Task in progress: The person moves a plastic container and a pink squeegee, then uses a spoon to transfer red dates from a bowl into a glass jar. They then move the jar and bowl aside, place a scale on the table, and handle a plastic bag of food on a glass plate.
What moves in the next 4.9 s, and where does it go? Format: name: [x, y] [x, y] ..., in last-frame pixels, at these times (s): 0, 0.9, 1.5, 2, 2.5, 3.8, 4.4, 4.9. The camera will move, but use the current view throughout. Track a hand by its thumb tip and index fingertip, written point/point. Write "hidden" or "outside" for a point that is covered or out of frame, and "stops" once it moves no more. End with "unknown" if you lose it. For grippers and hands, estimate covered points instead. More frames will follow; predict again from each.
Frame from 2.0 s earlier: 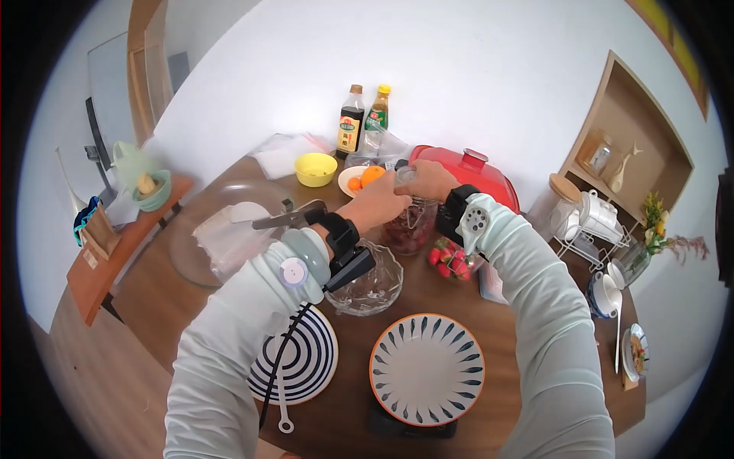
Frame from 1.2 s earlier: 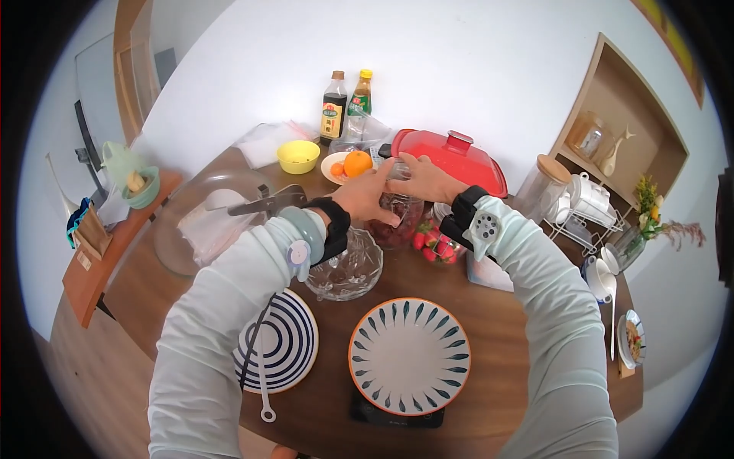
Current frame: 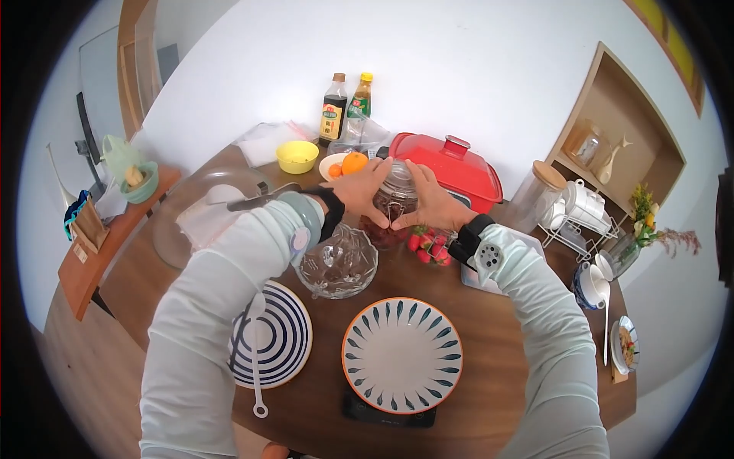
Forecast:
clear glass bowl: [337, 262] [337, 262] [337, 262] [335, 258] [394, 254] [497, 251] [499, 341] [500, 338]
white long-handled spoon: [256, 353] [256, 353] [256, 353] [256, 353] [256, 353] [230, 352] [237, 357] [224, 332]
left hand: [385, 223]/[388, 159] [394, 205]/[388, 158] [221, 226]/[214, 171] [195, 276]/[188, 238] [212, 316]/[206, 307] [241, 355]/[236, 330] [245, 356]/[243, 328] [221, 338]/[224, 324]
right hand: [395, 230]/[412, 161] [389, 227]/[412, 168] [377, 244]/[386, 252] [367, 254]/[369, 259] [439, 251]/[428, 259] [535, 260]/[519, 260] [522, 346]/[513, 348] [462, 392]/[451, 400]

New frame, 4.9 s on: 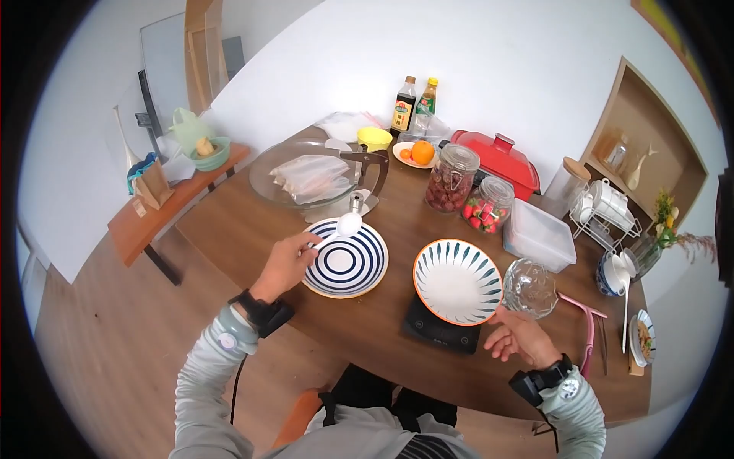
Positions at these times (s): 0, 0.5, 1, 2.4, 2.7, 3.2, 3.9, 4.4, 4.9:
orange-rimmed patterned plate: [458, 282] [451, 258] [346, 243] [343, 253] stops
blue striped plate: [343, 258] [343, 258] [343, 258] hidden hidden hidden hidden hidden [337, 292]
white long-handled spoon: [326, 240] [306, 230] [300, 220] [257, 192] [241, 199] [235, 202] [241, 202] [245, 201] [288, 236]
large glass plate with plastic bags: [306, 174] [306, 174] [306, 174] [305, 173] [294, 178] [289, 181] [297, 183] stops
metal slicer tool: [365, 180] [365, 180] [365, 180] [366, 179] [359, 169] [359, 159] [355, 143] [353, 132] [355, 135]
left hand: [315, 252]/[319, 242] [300, 240]/[295, 235] [301, 231]/[297, 253] [267, 198]/[266, 200] [252, 202]/[253, 206] [246, 206]/[249, 208] [254, 207]/[258, 204] [259, 200]/[263, 205] [298, 239]/[303, 248]
right hand: [502, 309]/[493, 324] [481, 281]/[470, 288] [379, 252]/[375, 249] [372, 180]/[382, 186] [364, 166]/[370, 176] [358, 158]/[360, 167] [357, 144]/[361, 157] [376, 144]/[379, 153] [557, 257]/[561, 264]

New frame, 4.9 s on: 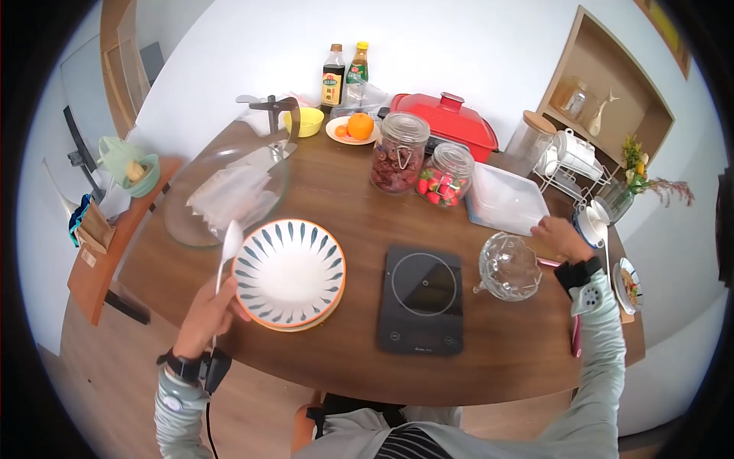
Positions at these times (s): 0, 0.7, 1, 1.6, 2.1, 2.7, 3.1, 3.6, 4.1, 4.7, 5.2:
clear glass bowl: [508, 267] [458, 194] [337, 209] [336, 224] [338, 184] [330, 154] stops
orange-rimmed patterned plate: [288, 273] [316, 258] [331, 254] [338, 243] [339, 201] [330, 167] stops
blue striped plate: [294, 325] [332, 307] [342, 298] [351, 282] [349, 234] [337, 194] [331, 192] stops
white long-handled spoon: [221, 273] [266, 277] [270, 268] [296, 261] [306, 218] [304, 182] [309, 219] [363, 261] [325, 127] [318, 135] [301, 141]
pink squeegee: [576, 327] [576, 327] [576, 327] [576, 327] [576, 327] [576, 327] [576, 327] [576, 327] [576, 327] [576, 327] [575, 283]
left hand: [231, 278]/[241, 283] [280, 284]/[289, 286] [287, 273]/[299, 280] [319, 285]/[327, 267] [324, 236]/[331, 226] [318, 193]/[297, 183] [323, 225]/[324, 219] [376, 285]/[390, 287] [287, 149]/[292, 140] [287, 140]/[301, 133] [317, 176]/[327, 124]
right hand: [534, 226]/[538, 231] [490, 202]/[482, 212] [374, 205]/[374, 217] [385, 211]/[390, 227] [376, 212]/[369, 213] [351, 189]/[348, 185] [408, 208]/[400, 207] [371, 331]/[369, 336] [530, 335]/[518, 324] [567, 337]/[568, 331] [569, 312]/[572, 308]

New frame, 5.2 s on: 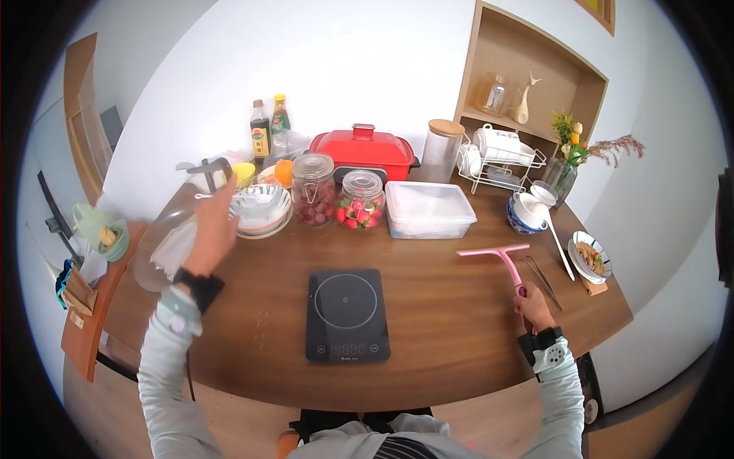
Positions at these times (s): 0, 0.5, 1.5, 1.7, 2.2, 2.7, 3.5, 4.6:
pink squeegee: [512, 270] [455, 288] stops
metal tweezers: [544, 281] [544, 281] [532, 225] [545, 216] [541, 213] [549, 213] [594, 241] [589, 256]
left hand: [235, 222]/[233, 179] [299, 334]/[299, 287] [307, 344]/[302, 299] [305, 346]/[298, 299] [302, 350]/[294, 304] [300, 352]/[289, 305] [296, 354]/[289, 307] [299, 352]/[291, 311]
right hand: [514, 299]/[519, 295] [489, 295]/[499, 297] [537, 242]/[539, 243] [544, 236]/[548, 234] [543, 233]/[548, 229] [550, 231]/[554, 231] [592, 251]/[594, 252] [499, 241]/[502, 243]

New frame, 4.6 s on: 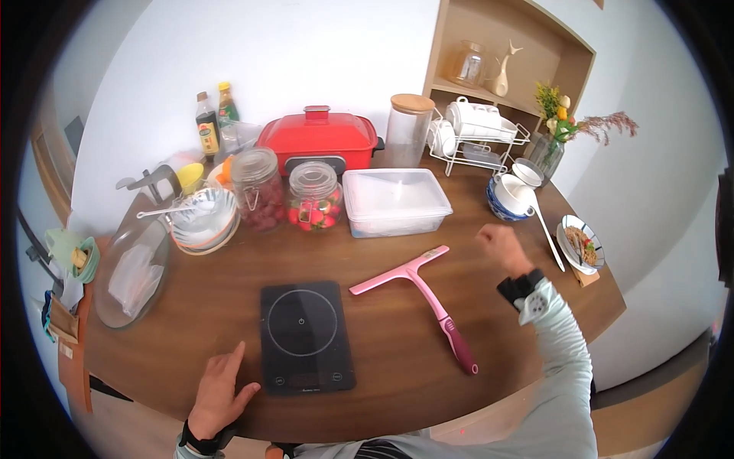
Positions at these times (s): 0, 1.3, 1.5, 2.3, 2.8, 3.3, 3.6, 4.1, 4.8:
clear lidded plastic container: [396, 202] [393, 195] [394, 193] [394, 182] [392, 183] [394, 186] stops
glass jar of strawberries: [314, 196] [314, 196] [314, 196] [314, 196] [324, 200] [330, 185] [319, 187] stops
left hand: [255, 389]/[239, 346] [373, 216]/[381, 192] [374, 214]/[383, 188] [377, 197]/[381, 178] [333, 211]/[329, 165] [343, 199]/[335, 154] [311, 181]/[304, 128] [274, 176]/[259, 147] [231, 239]/[216, 219]
right hand: [480, 237]/[483, 239] [393, 142]/[423, 132] [397, 142]/[426, 131] [410, 146]/[425, 136] [416, 214]/[412, 175] [421, 206]/[413, 180] [423, 207]/[415, 180] [422, 208]/[416, 181] [325, 199]/[302, 176]

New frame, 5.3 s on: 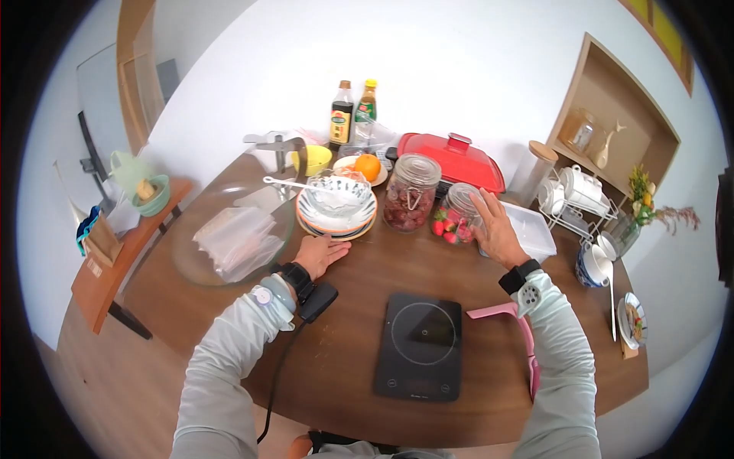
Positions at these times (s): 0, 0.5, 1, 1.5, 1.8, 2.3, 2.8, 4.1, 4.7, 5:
pink squeegee: [526, 332] [526, 332] [526, 332] [564, 372] [467, 333] [503, 409] [548, 365] [532, 385] [462, 284] [465, 385]
black kitchen scale: [420, 347] [420, 347] [420, 347] [420, 347] [420, 347] [420, 347] [420, 347] [426, 344] [337, 279] [322, 298]
left hand: [329, 233]/[337, 234] [339, 231]/[345, 240] [332, 405]/[331, 374] [375, 407]/[371, 375] [385, 411]/[381, 380] [367, 410]/[372, 386] [375, 405]/[376, 375] [404, 356]/[405, 352] [268, 297]/[292, 283] [253, 311]/[278, 299]
right hand: [475, 230]/[474, 197] [534, 356]/[542, 345] [527, 382]/[541, 362] [576, 416]/[583, 387] [499, 396]/[502, 364] [532, 458]/[533, 431] [566, 413]/[571, 388] [549, 434]/[554, 411] [481, 327]/[481, 304] [497, 432]/[496, 407]

